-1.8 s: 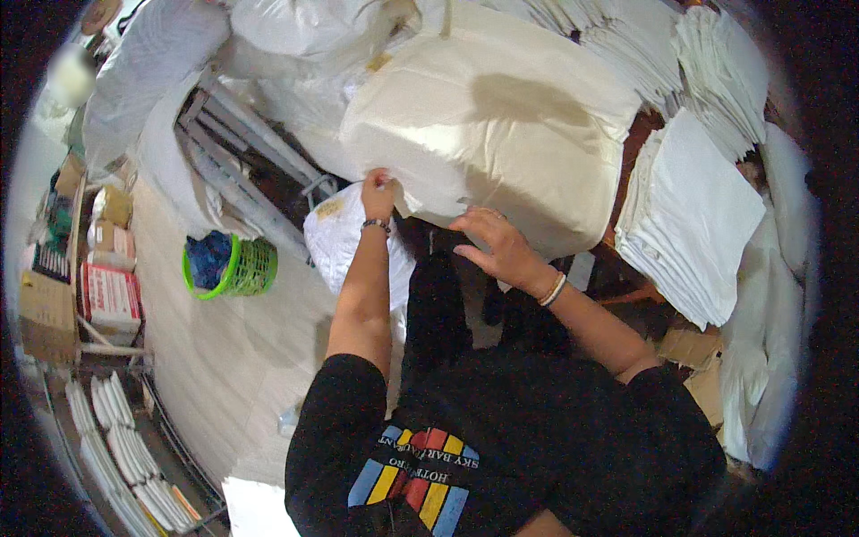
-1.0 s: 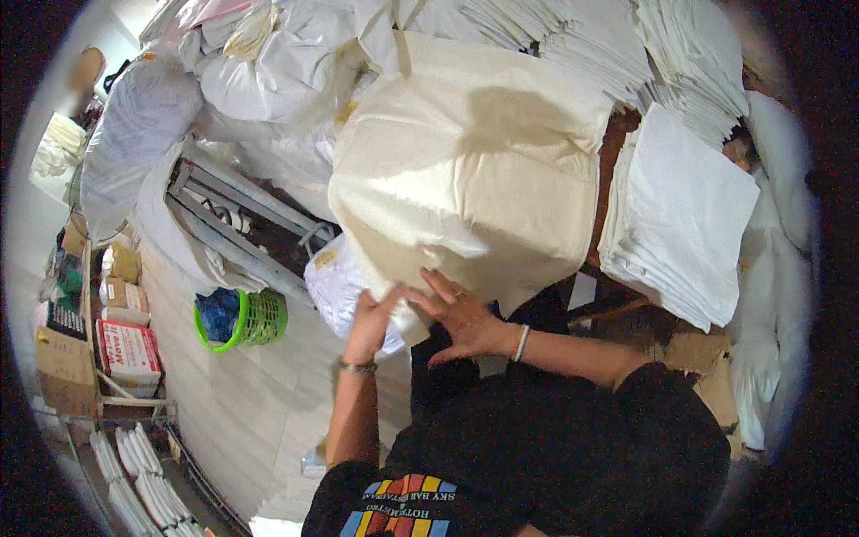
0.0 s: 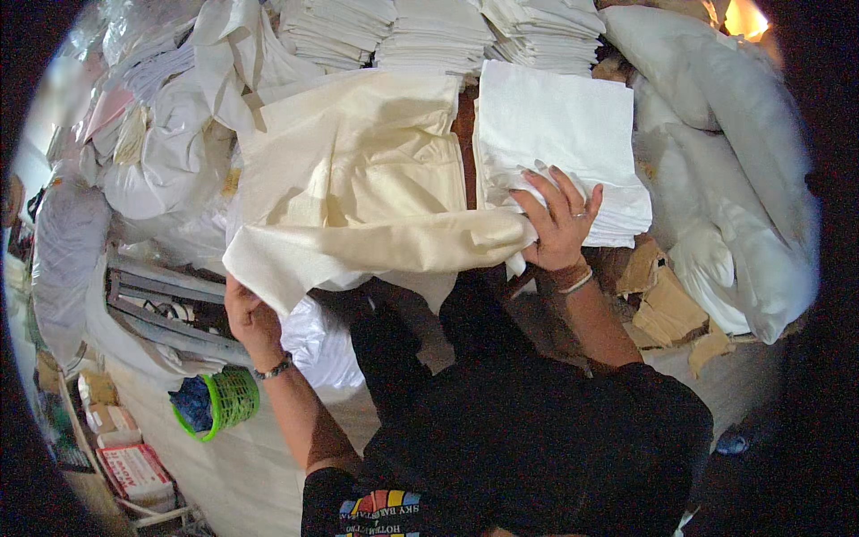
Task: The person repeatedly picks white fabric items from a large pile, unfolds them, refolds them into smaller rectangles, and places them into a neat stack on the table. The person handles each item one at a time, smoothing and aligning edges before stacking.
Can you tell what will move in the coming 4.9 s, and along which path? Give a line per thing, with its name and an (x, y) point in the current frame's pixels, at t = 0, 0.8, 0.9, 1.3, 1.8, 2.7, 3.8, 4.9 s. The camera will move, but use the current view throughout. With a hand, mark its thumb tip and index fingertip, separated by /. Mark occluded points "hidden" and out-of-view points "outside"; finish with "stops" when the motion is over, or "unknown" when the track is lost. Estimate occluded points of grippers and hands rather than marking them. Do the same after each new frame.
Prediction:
cream cloth: (369, 195) (334, 272) (348, 311) (354, 200) (359, 201) (336, 234) (355, 191) (262, 214)
left hand: (245, 300)/(246, 257) (175, 387)/(154, 369) (181, 384)/(160, 368) (242, 214)/(228, 197) (253, 222)/(242, 214) (181, 340)/(174, 328) (260, 181)/(253, 177) (111, 301)/(100, 293)
right hand: (514, 224)/(517, 193) (543, 268)/(543, 254) (557, 303)/(556, 279) (414, 92)/(436, 86) (446, 113)/(459, 94) (557, 240)/(544, 219) (441, 107)/(445, 100) (438, 77)/(442, 68)

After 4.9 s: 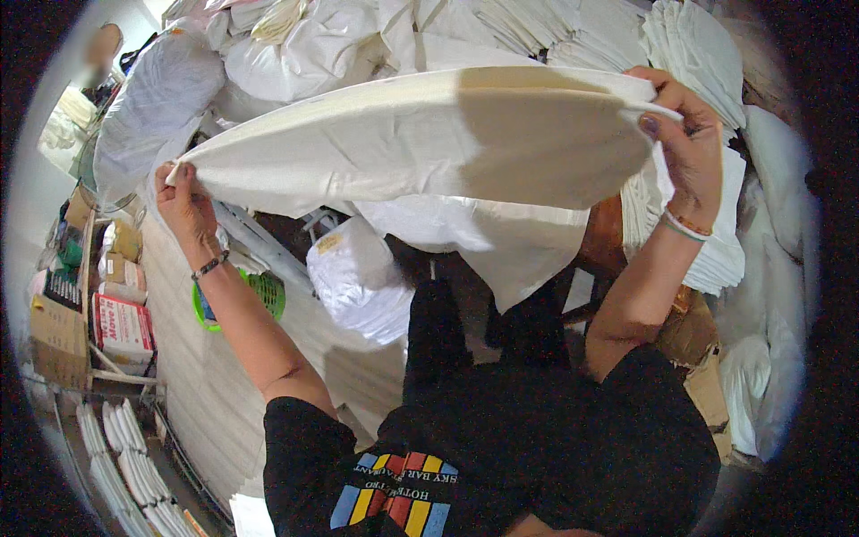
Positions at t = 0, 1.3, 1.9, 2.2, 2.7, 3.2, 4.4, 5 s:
cream cloth: (423, 141) (486, 173) (506, 170) (501, 168) (499, 160) (689, 130) (696, 177) (692, 175)
left hand: (196, 158)/(186, 146) (424, 125)/(423, 99) (533, 332)/(572, 298) outside (182, 534)/(128, 533) (478, 439)/(566, 414) (665, 218)/(645, 228) (656, 215)/(628, 226)
right hand: (631, 104)/(633, 98) (575, 108)/(549, 110) (555, 150)/(566, 132) (542, 137)/(566, 143) (539, 118)/(548, 108) unknown

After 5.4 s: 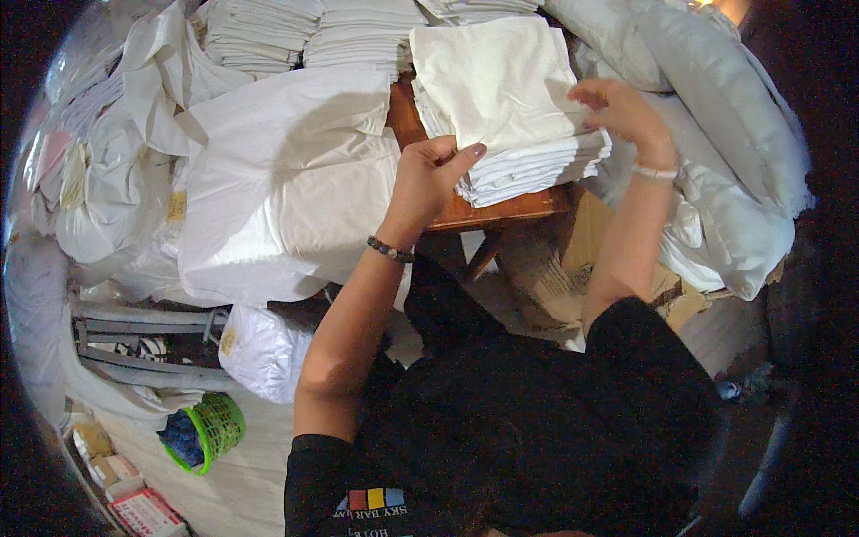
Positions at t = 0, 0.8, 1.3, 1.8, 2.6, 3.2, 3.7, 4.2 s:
white cloth: (293, 181) (293, 181) (293, 181) (293, 181) (282, 220) (281, 238) (288, 335) (287, 237)
left hand: (482, 152)/(454, 176) (486, 181)/(473, 187) (445, 262)/(435, 233) (378, 326)/(366, 311) (258, 337)/(250, 330) (213, 345)/(204, 335) (161, 439)/(147, 431) (236, 284)/(213, 280)
right hand: (582, 116)/(573, 97) (451, 101)/(455, 44) (426, 144)/(421, 109) (397, 299)/(389, 296) (306, 339)/(260, 319) (306, 325)/(278, 300) (333, 331)/(357, 346) (376, 284)/(351, 297)

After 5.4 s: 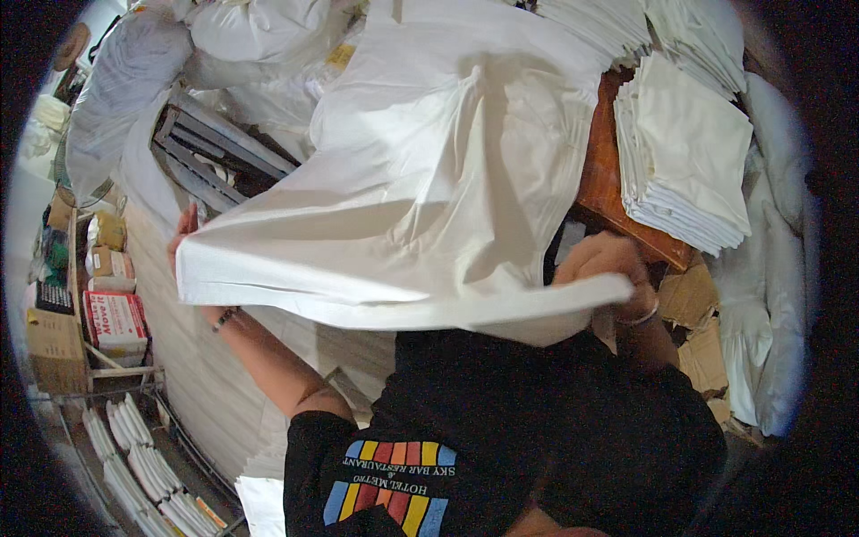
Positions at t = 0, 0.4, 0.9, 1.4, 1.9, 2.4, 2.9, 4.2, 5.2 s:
white cloth: (416, 222) (457, 152) (461, 151) (462, 142) (451, 151) (452, 167) (464, 101) (469, 131) (477, 17)
left hand: (192, 239)/(187, 220) (322, 89)/(315, 81) (325, 150)/(337, 155) (335, 149)/(352, 150) (260, 146)/(260, 149) (223, 172)/(204, 140) (304, 23)/(311, 23) (381, 112)/(393, 93) (320, 72)/(313, 55)
right hand: (572, 284)/(556, 277) (576, 150)/(584, 130) (543, 248)/(554, 222) (530, 244)/(532, 233) (571, 248)/(577, 250) (587, 311)/(591, 273) (625, 86)/(642, 78) (548, 185)/(554, 148) outside

